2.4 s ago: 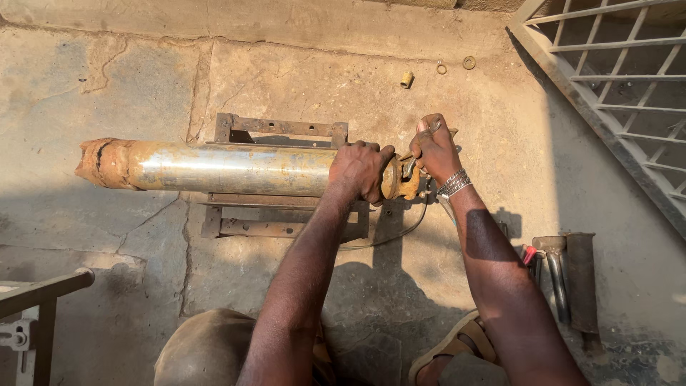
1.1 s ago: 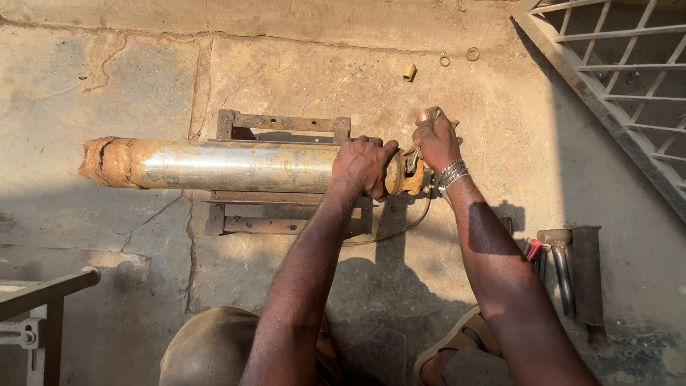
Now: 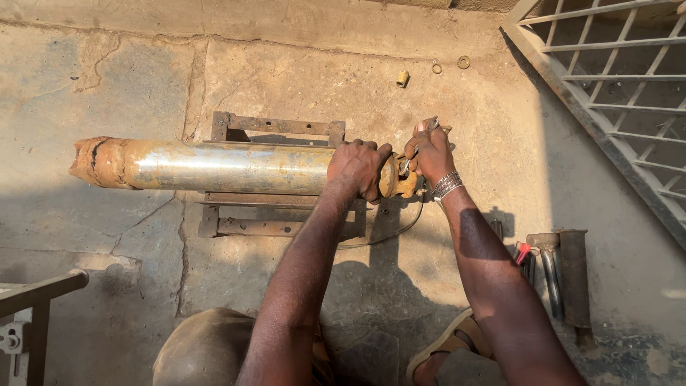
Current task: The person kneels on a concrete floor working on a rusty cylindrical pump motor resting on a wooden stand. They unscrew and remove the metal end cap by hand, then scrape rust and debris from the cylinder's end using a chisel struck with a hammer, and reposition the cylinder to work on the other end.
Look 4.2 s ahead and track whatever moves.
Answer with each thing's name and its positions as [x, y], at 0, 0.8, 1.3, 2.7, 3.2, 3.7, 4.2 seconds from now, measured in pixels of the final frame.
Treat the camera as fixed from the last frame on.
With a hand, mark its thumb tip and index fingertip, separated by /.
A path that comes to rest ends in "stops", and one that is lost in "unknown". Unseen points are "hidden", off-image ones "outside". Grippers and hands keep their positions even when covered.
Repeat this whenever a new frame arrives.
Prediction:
small steel wrench: [414, 154] [418, 156] [440, 160] [416, 183] [411, 157] [435, 174] [412, 183]
right hand: [419, 122]/[415, 135] [429, 123]/[422, 134] [443, 149]/[435, 154] [411, 186]/[409, 182] [416, 125]/[412, 141] [439, 168]/[430, 168] [409, 182]/[409, 178]

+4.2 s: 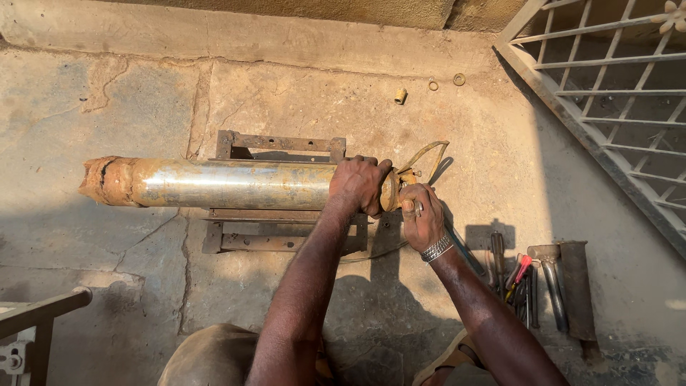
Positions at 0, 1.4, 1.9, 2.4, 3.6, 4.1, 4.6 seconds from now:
small steel wrench: [413, 197] [409, 173] [412, 172] [414, 172] [414, 173] [412, 174] [416, 171]
right hand: [409, 196]/[409, 192] [418, 145]/[413, 165] [423, 144]/[416, 162] [420, 142]/[414, 162] [419, 146]/[412, 166] [419, 142]/[412, 163] [431, 138]/[419, 157]

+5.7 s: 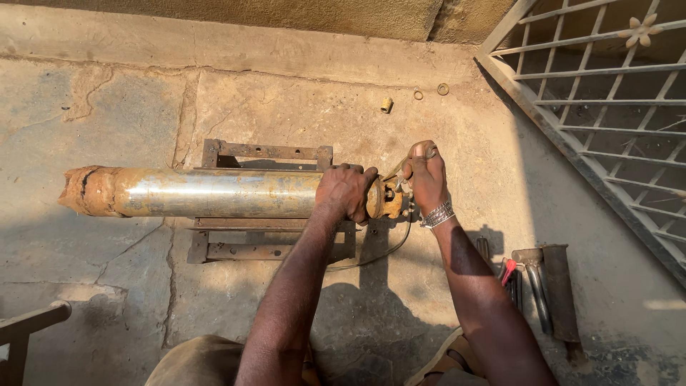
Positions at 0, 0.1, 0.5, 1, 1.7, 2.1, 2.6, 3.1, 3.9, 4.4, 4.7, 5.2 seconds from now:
small steel wrench: [415, 172] [404, 175] [398, 206] [402, 179] [404, 207] [408, 186] [401, 173] [402, 173] [399, 169] stops
left hand: [355, 218]/[366, 179] [355, 216]/[367, 179] [358, 216]/[367, 178] [360, 218]/[368, 178] [353, 218]/[367, 177] [358, 218]/[370, 177] [380, 214]/[378, 169] [380, 195]/[375, 176] [374, 205]/[358, 178] [378, 195]/[371, 182] [380, 189]/[371, 183] [384, 196]/[376, 189]
right hand: [418, 144]/[411, 157] [406, 142]/[401, 157] [387, 200]/[391, 197] [398, 167]/[397, 177] [401, 207]/[401, 198] [402, 177]/[399, 180] [407, 149]/[402, 157] [405, 142]/[394, 150] [396, 137]/[390, 146] [398, 143]/[391, 150] stops

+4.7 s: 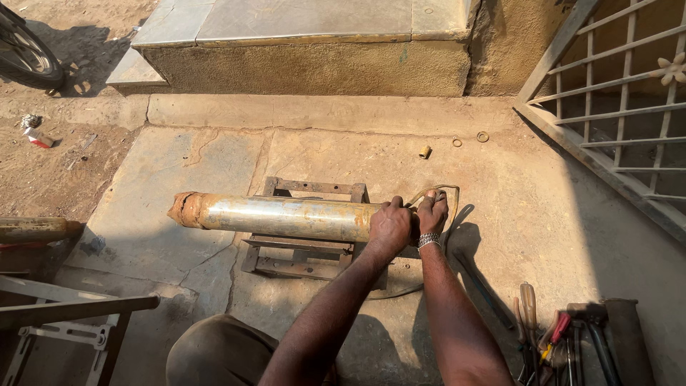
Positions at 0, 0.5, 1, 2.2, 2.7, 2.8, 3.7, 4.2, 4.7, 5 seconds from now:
small steel wrench: [429, 204] [430, 201] [424, 204] [422, 263] [427, 216] [421, 203] [409, 214] stops
blue-banded flat chisel: [483, 289] [483, 289] [483, 289] [483, 289] [483, 289] [483, 289] [483, 289] [479, 281] [481, 184] [444, 178]
left hand: [414, 224]/[405, 218] [417, 230]/[409, 223] [410, 235]/[407, 218] [394, 248]/[401, 214] [406, 245]/[406, 203] [406, 246]/[409, 203] [414, 247]/[421, 209] [410, 249]/[415, 213] stops
right hand: [432, 182]/[426, 188] [432, 182]/[426, 189] [433, 180]/[425, 187] [447, 255]/[434, 253] [443, 188]/[435, 203] [435, 186]/[432, 203] [470, 212]/[469, 206] [479, 286]/[493, 279] [478, 201]/[483, 185] [458, 190]/[444, 177]

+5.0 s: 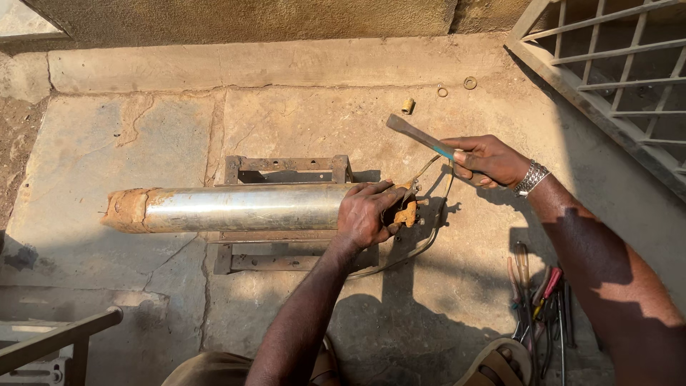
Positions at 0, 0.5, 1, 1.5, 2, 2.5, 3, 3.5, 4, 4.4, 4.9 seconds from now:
rusty steel pump cylinder: [260, 208] [259, 206] [261, 204] [261, 200] [258, 201] [261, 200] [260, 206] [258, 202] [255, 204] [256, 204] [297, 197]
small steel wrench: [409, 192] [409, 192] [409, 192] [409, 192] [399, 230] [423, 176] [416, 201] [407, 184] [420, 212] [407, 191] [416, 188]
blue-banded flat chisel: [442, 149] [435, 151] [444, 205] [488, 243] [481, 229] stops
left hand: [400, 229]/[402, 188] [401, 226]/[408, 194] [405, 221]/[413, 189] [408, 220]/[418, 190] [398, 217]/[410, 179] [373, 217]/[391, 168] [377, 216]/[394, 175] [372, 222]/[389, 177] [371, 227]/[389, 175] [372, 223]/[389, 176] [388, 224]/[406, 171]
right hand: [452, 156]/[434, 140] [447, 171]/[429, 160] [456, 210]/[439, 195] [470, 239]/[478, 240] [392, 228]/[398, 199] [428, 144]/[421, 163] [411, 187]/[415, 187] [426, 132]/[416, 150] [480, 197]/[461, 220] [435, 130]/[431, 149] [419, 217]/[421, 228]

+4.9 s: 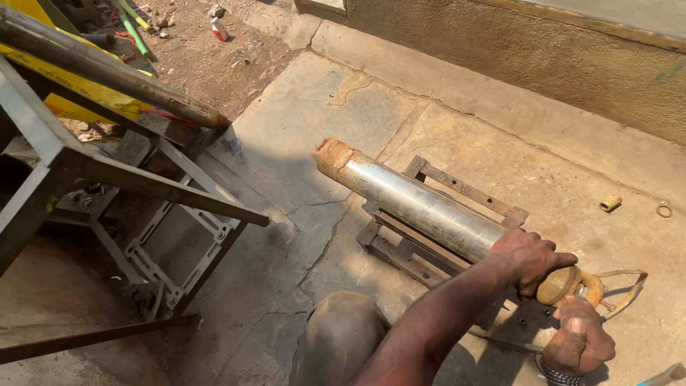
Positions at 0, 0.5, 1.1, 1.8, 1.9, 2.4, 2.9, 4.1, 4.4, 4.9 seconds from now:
rusty steel pump cylinder: [442, 219] [449, 217] [406, 203] stops
small steel wrench: [591, 282] [598, 284] [569, 282] [583, 285] [583, 285] [594, 294] [608, 305] [583, 282] [590, 288] [592, 284]
left hand: [522, 298]/[576, 261] [525, 287]/[583, 255] [503, 282]/[550, 256] [516, 289]/[561, 258] [516, 288]/[562, 258] [517, 291]/[564, 257] [517, 287]/[565, 253] [525, 285]/[570, 256] [529, 286]/[568, 257] [525, 292]/[566, 258]
right hand: [579, 315]/[568, 327] [631, 250]/[616, 266] [621, 234]/[610, 250] [634, 221]/[625, 239] [625, 215]/[619, 234] [636, 278]/[613, 299] outside/[652, 327] [661, 240]/[625, 262] [672, 266]/[636, 286] outside/[657, 280]

